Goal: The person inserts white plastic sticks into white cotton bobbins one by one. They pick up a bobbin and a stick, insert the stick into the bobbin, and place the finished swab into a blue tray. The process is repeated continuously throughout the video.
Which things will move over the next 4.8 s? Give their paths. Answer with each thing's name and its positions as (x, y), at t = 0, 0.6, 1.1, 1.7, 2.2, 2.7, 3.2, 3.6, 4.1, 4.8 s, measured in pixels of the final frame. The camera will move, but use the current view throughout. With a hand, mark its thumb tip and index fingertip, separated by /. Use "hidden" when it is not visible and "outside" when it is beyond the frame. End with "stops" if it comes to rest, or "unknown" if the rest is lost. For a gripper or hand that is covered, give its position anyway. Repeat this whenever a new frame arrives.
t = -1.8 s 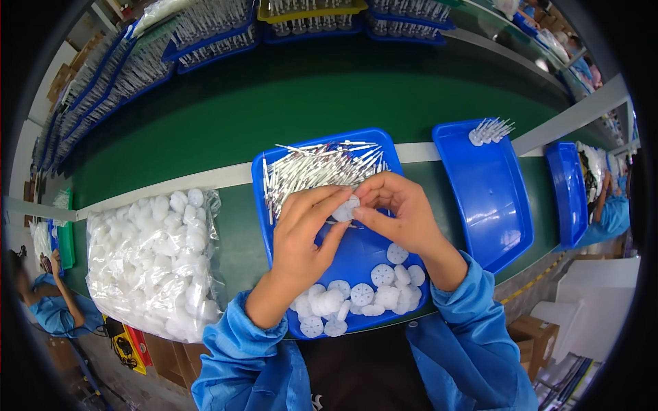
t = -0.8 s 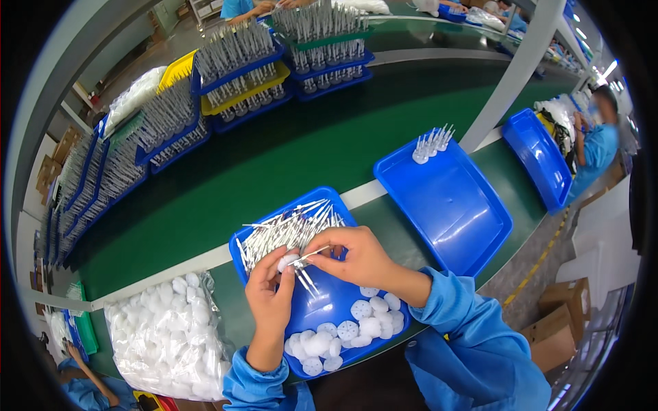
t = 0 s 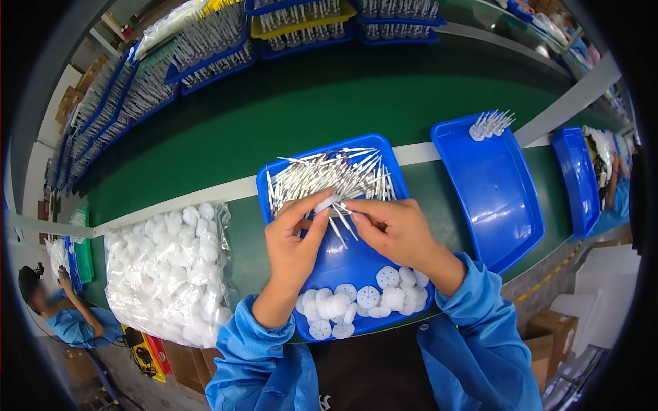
white perforated round bobbin: (325, 203) (336, 216) (343, 219) (330, 225) (267, 203) (293, 204) (320, 206) (325, 207) (328, 217) (339, 223)
thin white plastic stick: hidden hidden hidden hidden hidden (331, 202) (345, 215) (346, 214) (339, 212) hidden
left hand: (326, 213)/(324, 193) (337, 224)/(335, 204) (348, 233)/(340, 203) (341, 237)/(333, 207) (257, 197)/(263, 186) (290, 208)/(289, 191) (313, 216)/(316, 193) (323, 219)/(325, 196) (325, 223)/(324, 205) (347, 235)/(338, 213)
right hand: (354, 219)/(346, 206) (352, 218)/(360, 217) (356, 225)/(353, 204) (344, 231)/(345, 218) (305, 216)/(310, 208) (345, 214)/(332, 195) (347, 224)/(347, 212) (347, 222)/(351, 215) (343, 223)/(349, 215) (351, 226)/(345, 205)

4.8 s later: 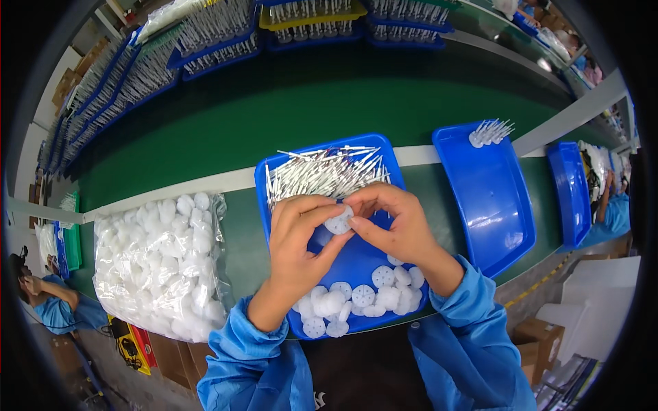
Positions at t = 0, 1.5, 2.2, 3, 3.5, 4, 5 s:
white perforated round bobbin: (339, 219) (302, 201) (325, 206) (320, 200) (322, 202) (323, 203) (336, 215)
left hand: (346, 232)/(340, 209) (297, 219)/(305, 178) (316, 215)/(321, 198) (317, 213)/(319, 193) (315, 213)/(319, 195) (318, 214)/(320, 194) (324, 222)/(336, 200)
right hand: (350, 223)/(346, 201) (358, 221)/(355, 213) (355, 223)/(353, 211) (356, 218)/(355, 209) (353, 222)/(354, 213) (354, 222)/(354, 212) (355, 219)/(353, 207)

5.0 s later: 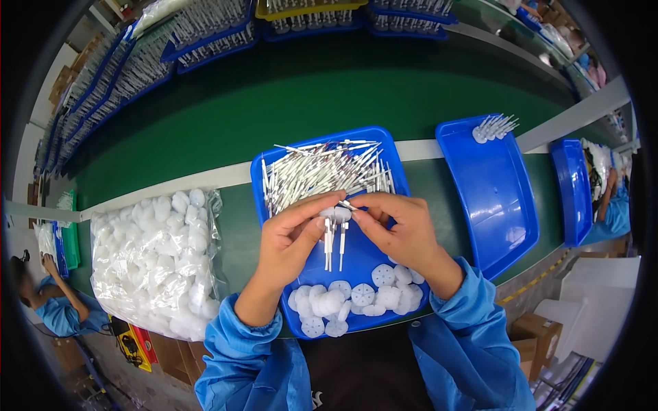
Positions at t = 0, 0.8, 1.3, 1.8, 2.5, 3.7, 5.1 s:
white perforated round bobbin: (335, 213) (321, 200) (334, 206) (332, 207) (336, 218) (339, 220) (318, 217)
left hand: (323, 220)/(335, 197) (319, 212)/(323, 188) (328, 218)/(334, 194) (335, 223)/(332, 195) (338, 233)/(340, 195) (337, 235)/(345, 200) (324, 227)/(319, 219)
right hand: (355, 216)/(353, 204) (355, 218)/(353, 207) (351, 214)/(359, 210) (350, 216)/(355, 207) (349, 225)/(346, 203) (350, 228)/(350, 214) (343, 224)/(344, 217)

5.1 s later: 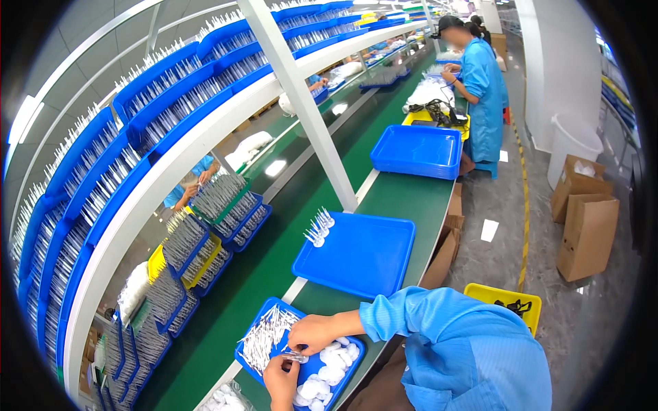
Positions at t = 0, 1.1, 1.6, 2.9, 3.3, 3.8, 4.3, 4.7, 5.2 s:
white perforated round bobbin: (287, 360) (287, 362) (292, 364) (323, 255) (309, 253) stops
white perforated round bobbin: hidden hidden hidden hidden hidden hidden (307, 390) (286, 378) (269, 355)
thin white plastic stick: hidden hidden (286, 342) (286, 342) (286, 342) (291, 335) (330, 344) (288, 350) (273, 344)
left hand: (297, 362)/(291, 360) (293, 366)/(287, 360) (297, 368)/(291, 364) (296, 381)/(294, 377) (289, 385)/(286, 378) (322, 391)/(307, 374) (316, 390)/(309, 382) (276, 372)/(278, 372) (267, 357)/(263, 350)
right hand: (306, 353)/(304, 350) (303, 356)/(301, 353) (307, 360)/(304, 356) (333, 254)/(335, 251) (322, 269)/(321, 264) (302, 336)/(296, 334) (339, 352)/(333, 345) (295, 355)/(294, 350) (278, 350)/(272, 345)

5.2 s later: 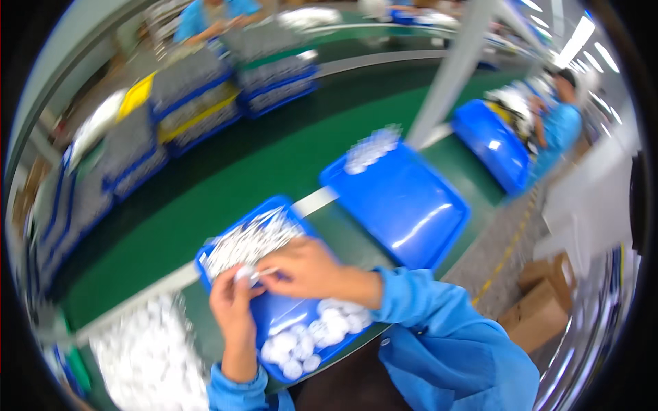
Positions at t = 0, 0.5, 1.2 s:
white perforated round bobbin: (246, 275) (250, 268) (263, 271)
left hand: (242, 278)/(239, 265) (253, 273)/(244, 255) (268, 281)/(256, 262)
right hand: (266, 279)/(261, 270) (276, 271)/(272, 265) (273, 269)/(276, 264)

